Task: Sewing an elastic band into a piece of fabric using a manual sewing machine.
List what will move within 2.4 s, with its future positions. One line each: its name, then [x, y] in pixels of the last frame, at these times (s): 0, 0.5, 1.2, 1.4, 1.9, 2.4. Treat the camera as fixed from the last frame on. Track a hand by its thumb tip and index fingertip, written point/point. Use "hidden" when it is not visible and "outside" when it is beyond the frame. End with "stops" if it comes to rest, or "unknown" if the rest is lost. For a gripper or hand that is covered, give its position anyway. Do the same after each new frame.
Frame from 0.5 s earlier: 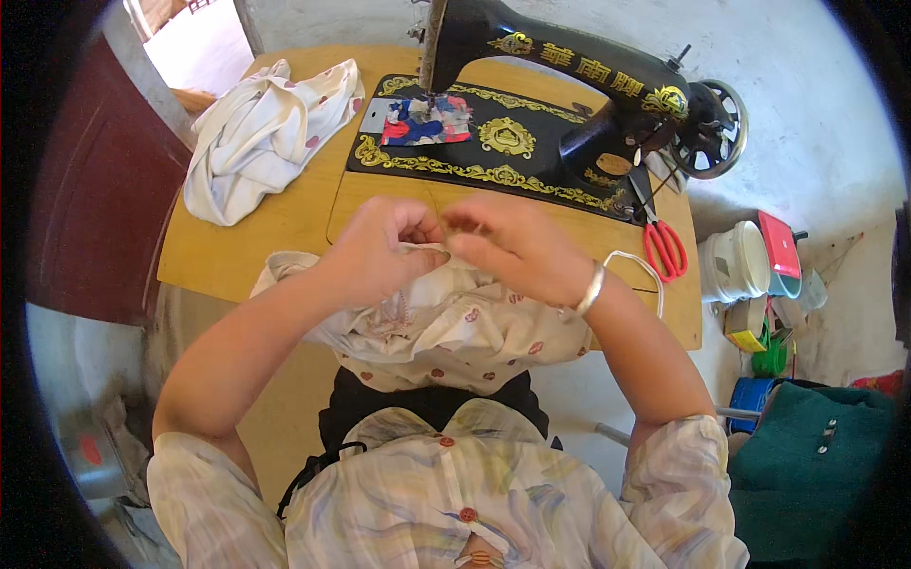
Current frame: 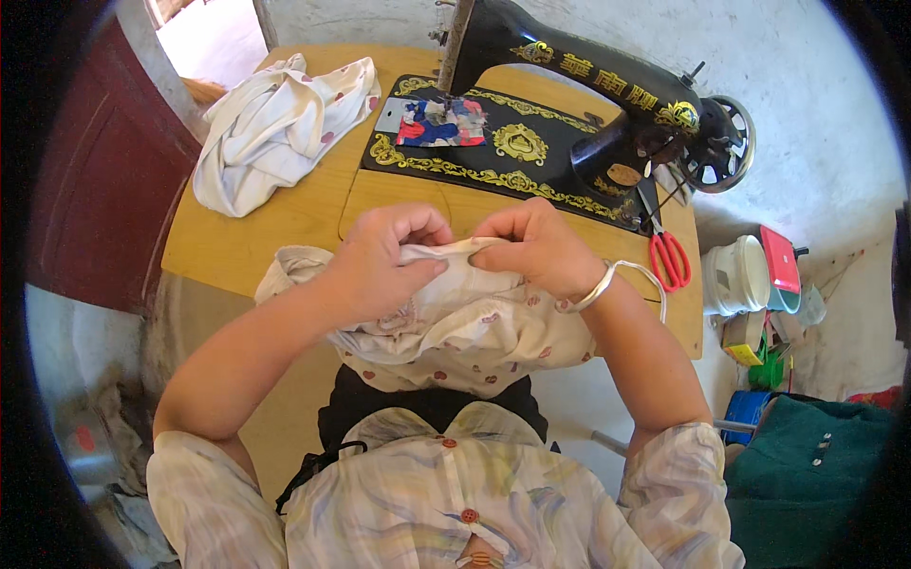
cream garment with red print and white cord: [448, 316] [438, 305] [447, 318] [444, 322] [424, 322] hidden
left hand: [439, 264]/[439, 250] [350, 237]/[366, 220] [447, 262]/[437, 260] [431, 273]/[421, 272] [401, 265]/[390, 273] unknown
right hand: [480, 261]/[476, 262] [485, 256]/[481, 248] [475, 263]/[474, 269] [476, 279]/[481, 280] [470, 283]/[474, 279] unknown

